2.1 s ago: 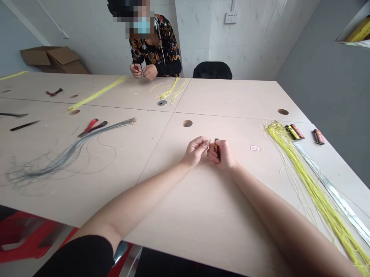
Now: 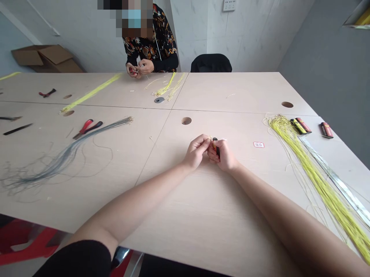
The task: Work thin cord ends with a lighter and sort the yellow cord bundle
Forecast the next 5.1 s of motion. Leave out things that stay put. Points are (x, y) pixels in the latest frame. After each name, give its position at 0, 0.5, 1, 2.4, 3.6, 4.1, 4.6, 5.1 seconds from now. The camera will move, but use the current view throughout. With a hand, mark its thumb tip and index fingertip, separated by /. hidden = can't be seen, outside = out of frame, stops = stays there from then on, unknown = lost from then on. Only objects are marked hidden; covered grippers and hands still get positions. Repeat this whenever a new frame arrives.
black and orange lighter: (216, 146) (216, 147) (216, 147) (229, 138) (230, 138) stops
right hand: (211, 141)/(217, 153) (211, 142)/(216, 153) (211, 137)/(216, 152) (213, 138)/(213, 141) (214, 138)/(215, 140) stops

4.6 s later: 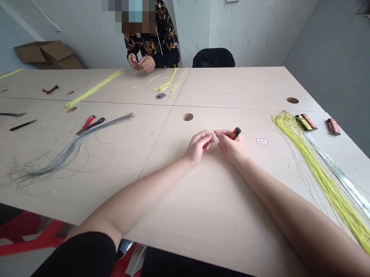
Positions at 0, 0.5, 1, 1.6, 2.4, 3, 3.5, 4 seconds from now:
black and orange lighter: (235, 133) (235, 133) (232, 133) (229, 135) (221, 140) stops
right hand: (216, 133)/(214, 134) (216, 133)/(215, 133) (215, 132)/(217, 136) (215, 133)/(217, 136) (220, 131)/(219, 146) (216, 135)/(220, 150) stops

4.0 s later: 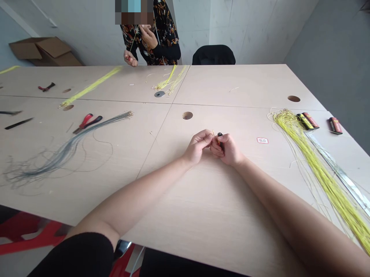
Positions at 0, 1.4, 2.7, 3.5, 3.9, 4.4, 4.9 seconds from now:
black and orange lighter: (221, 142) (220, 140) (231, 133) (230, 132) (231, 132) (237, 131) (241, 130)
thin yellow cord: (213, 134) (213, 133) (213, 133) (213, 135) (215, 136) (199, 145) (189, 153)
left hand: (214, 134)/(210, 143) (215, 134)/(212, 143) (211, 135)/(208, 143) (203, 125)/(205, 142) (206, 119)/(204, 141) (195, 109)/(196, 132) (163, 95)/(176, 119)
right hand: (217, 139)/(221, 149) (214, 134)/(220, 147) (214, 133)/(216, 136) (215, 133)/(217, 134) (217, 134)/(218, 134) (222, 133)/(224, 133) (225, 129)/(229, 131)

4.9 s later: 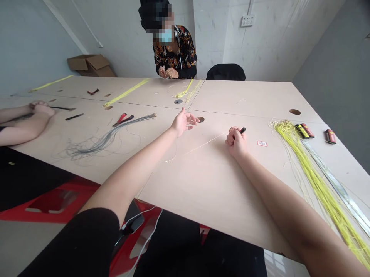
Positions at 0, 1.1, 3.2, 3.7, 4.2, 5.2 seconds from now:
black and orange lighter: (242, 131) (243, 130) hidden hidden (293, 119) (222, 138)
thin yellow cord: (199, 146) (225, 137) hidden hidden hidden hidden
left hand: (186, 101)/(192, 119) (177, 135)/(179, 145) (176, 139)/(178, 151) (176, 140)/(178, 150) (177, 140)/(178, 151) (163, 134)/(162, 141)

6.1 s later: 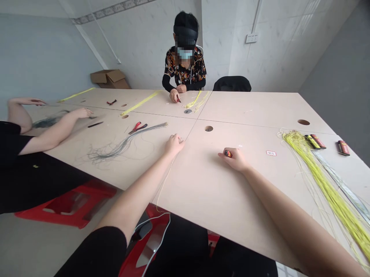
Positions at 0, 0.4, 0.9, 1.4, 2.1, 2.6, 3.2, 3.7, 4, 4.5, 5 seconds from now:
black and orange lighter: (228, 154) (227, 155) (226, 154) (227, 154) (231, 149) (242, 144) (236, 149) stops
thin yellow cord: (165, 178) (165, 178) (165, 178) (181, 141) (190, 134) (227, 152) stops
left hand: (182, 142)/(181, 140) (176, 142)/(178, 142) (175, 143)/(177, 142) (176, 143)/(179, 144) (187, 137)/(191, 137) (223, 151)/(225, 152) stops
right hand: (217, 154)/(230, 158) (218, 156)/(229, 159) (218, 156)/(228, 159) (218, 154)/(228, 159) (220, 149)/(231, 154) (231, 146)/(230, 147) (228, 152)/(225, 153) (226, 152)/(224, 154) (226, 152)/(225, 154) (226, 154)/(225, 156) (226, 155)/(224, 157)

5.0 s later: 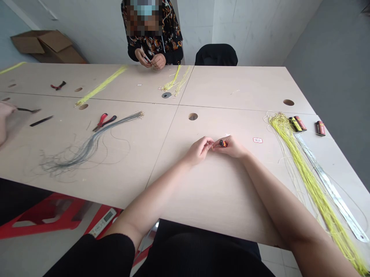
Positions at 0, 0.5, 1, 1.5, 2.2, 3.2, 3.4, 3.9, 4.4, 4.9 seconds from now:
left hand: (211, 145)/(213, 145) (211, 145)/(213, 144) (211, 145)/(213, 145) (212, 150)/(211, 148) (213, 151)/(208, 153) stops
right hand: (213, 150)/(211, 150) (213, 150)/(213, 151) (215, 150)/(218, 152) (216, 150)/(219, 150) (216, 149)/(218, 150) stops

